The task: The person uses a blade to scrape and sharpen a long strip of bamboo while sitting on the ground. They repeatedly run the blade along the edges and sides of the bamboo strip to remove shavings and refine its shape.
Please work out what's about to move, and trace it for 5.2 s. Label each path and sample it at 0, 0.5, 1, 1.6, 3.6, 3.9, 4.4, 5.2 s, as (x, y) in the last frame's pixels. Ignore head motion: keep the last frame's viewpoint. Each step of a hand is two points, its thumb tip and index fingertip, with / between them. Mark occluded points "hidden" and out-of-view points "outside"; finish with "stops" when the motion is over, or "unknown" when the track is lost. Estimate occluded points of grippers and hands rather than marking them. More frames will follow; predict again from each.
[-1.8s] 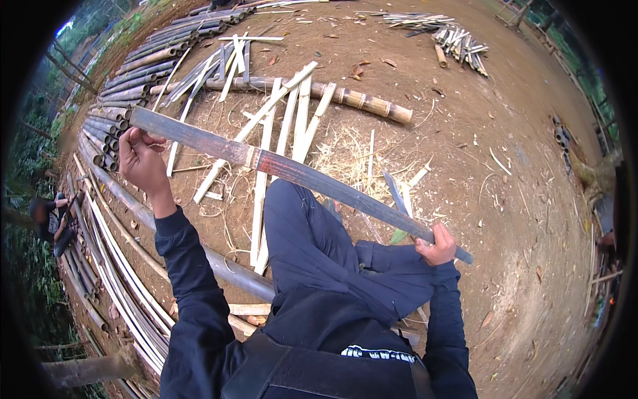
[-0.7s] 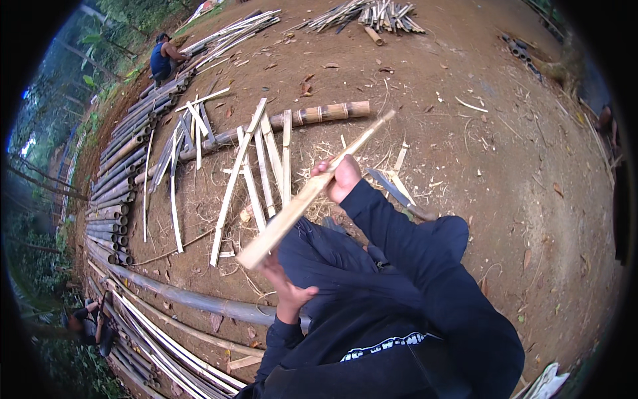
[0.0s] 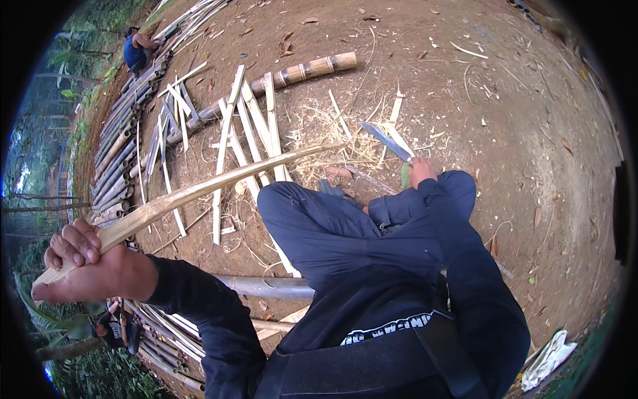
long split bamboo strip: (204, 188) (210, 163) (216, 168) (221, 182) (204, 191) (200, 196) (226, 183) (201, 198)
machete with wooden handle: (396, 148) (390, 147) (286, 162) (340, 143) (369, 145) (359, 161) (365, 144) (369, 145)
left hand: (38, 310)/(58, 272) (36, 256)/(64, 220) (45, 274)/(70, 234) (69, 285)/(89, 250) (76, 276)/(98, 254) (76, 281)/(95, 257) (77, 277)/(97, 253) (80, 287)/(98, 264)
right hand: (406, 169)/(409, 161) (408, 167)/(414, 159) (326, 196)/(330, 180) (357, 170)/(368, 168) (382, 167)/(391, 165) (376, 170)/(387, 167) (383, 163)/(396, 167) (384, 165)/(397, 170)

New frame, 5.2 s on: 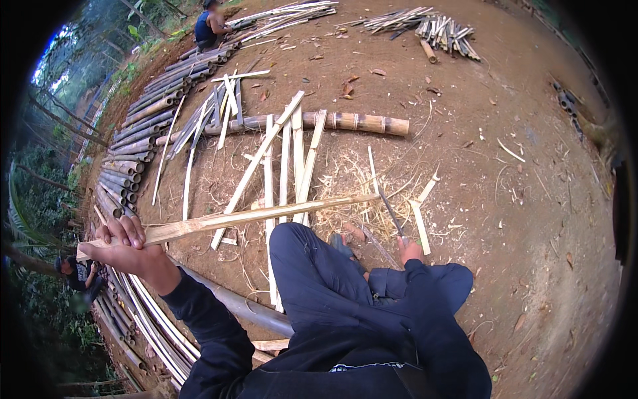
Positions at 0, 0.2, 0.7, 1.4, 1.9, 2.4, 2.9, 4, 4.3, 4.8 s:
long split bamboo strip: (231, 218) (209, 236) (242, 221) (375, 185) (315, 237) (309, 246) (285, 233) (239, 229) (253, 239) (267, 253)
machete with wooden handle: (393, 216) (403, 217) (398, 242) (398, 242) (398, 242) (398, 242) (398, 242) (396, 214) (360, 214) (353, 215)
left hand: (77, 246)/(106, 234) (51, 273)/(77, 254) (58, 158)/(83, 146) (350, 290)/(334, 252) (215, 306)/(239, 278) (218, 307)/(241, 276) (162, 282)/(194, 264) (55, 290)/(71, 280) (66, 308)/(86, 307) (87, 345)/(114, 347)
right hand: (399, 239)/(409, 246) (409, 240)/(421, 236) (388, 255)/(392, 251) (379, 193)/(369, 199) (328, 218)/(316, 221) (323, 246)/(318, 263) (379, 253)/(383, 247) (401, 240)/(405, 234) (358, 252)/(365, 247) (366, 249)/(370, 248)

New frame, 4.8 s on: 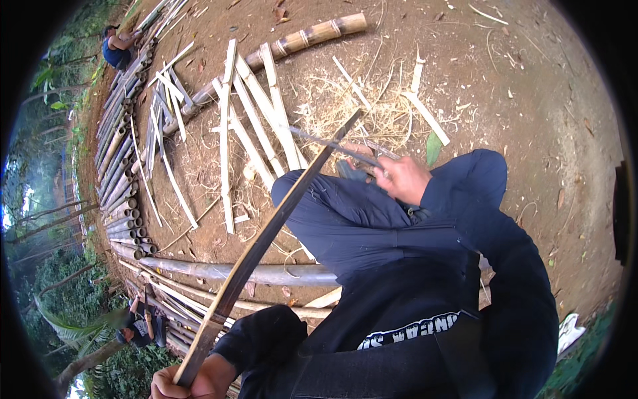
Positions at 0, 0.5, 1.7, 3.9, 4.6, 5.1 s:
long split bamboo strip: (264, 237) (261, 236) (263, 221) (181, 93) (369, 43) (333, 148)
machete with wooden handle: (341, 149) (310, 171) (334, 141) hidden (407, 183) (407, 183)
left hand: outside outside outside/(144, 396) unknown
right hand: (379, 170)/(383, 167) (367, 181)/(370, 175) (371, 155)/(377, 154) (362, 169)/(358, 139) (389, 30)/(352, 47) (368, 75)/(365, 74)

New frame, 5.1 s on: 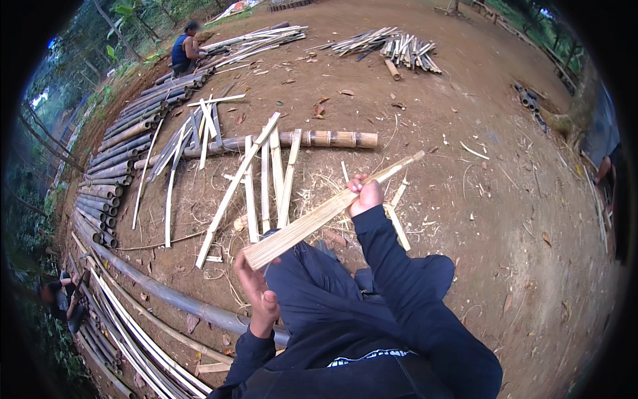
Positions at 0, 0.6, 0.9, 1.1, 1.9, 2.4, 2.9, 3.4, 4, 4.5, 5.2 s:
long split bamboo strip: (334, 206) (204, 218) (211, 190) (233, 170) (237, 180) (260, 223) (256, 230) (276, 242) (273, 249) (264, 247) (270, 258)
machete with wooden handle: (376, 222) (376, 222) (380, 226) (379, 224) (372, 216) (305, 219) (287, 230) (256, 239) (272, 261) (288, 232) (276, 264)
right hand: (366, 176)/(365, 175) (312, 237)/(307, 248) (394, 253)/(401, 246) (392, 257)/(401, 246) (375, 239)/(382, 238) (311, 294)/(321, 282) (312, 303)/(321, 290) (307, 313)/(320, 293) (320, 311)/(331, 302) (321, 303)/(335, 292) (326, 304)/(339, 296)

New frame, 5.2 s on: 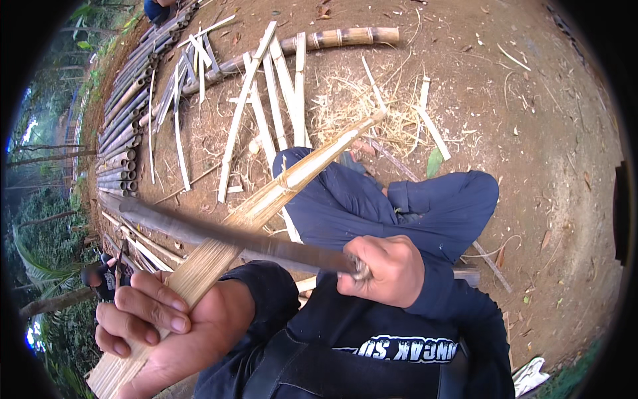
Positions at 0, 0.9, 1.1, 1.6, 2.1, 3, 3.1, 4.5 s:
long split bamboo strip: (249, 215) (241, 203) (252, 208) (257, 207) (258, 197) hidden hidden (137, 167)
machete with wooden handle: (244, 239) (298, 170) (329, 151) (304, 180) (376, 139) (332, 142) (325, 144) (398, 121)
left hand: outside/(114, 335) (126, 398)/(113, 322) outside/(115, 329) (129, 398)/(118, 327) outside/(115, 328) unknown
right hand: (344, 252)/(361, 239) (353, 219)/(369, 215) (366, 195)/(379, 193) (368, 200)/(381, 196) (387, 167)/(397, 166) (379, 165)/(384, 164) (375, 167)/(379, 166) (414, 135)/(422, 133)

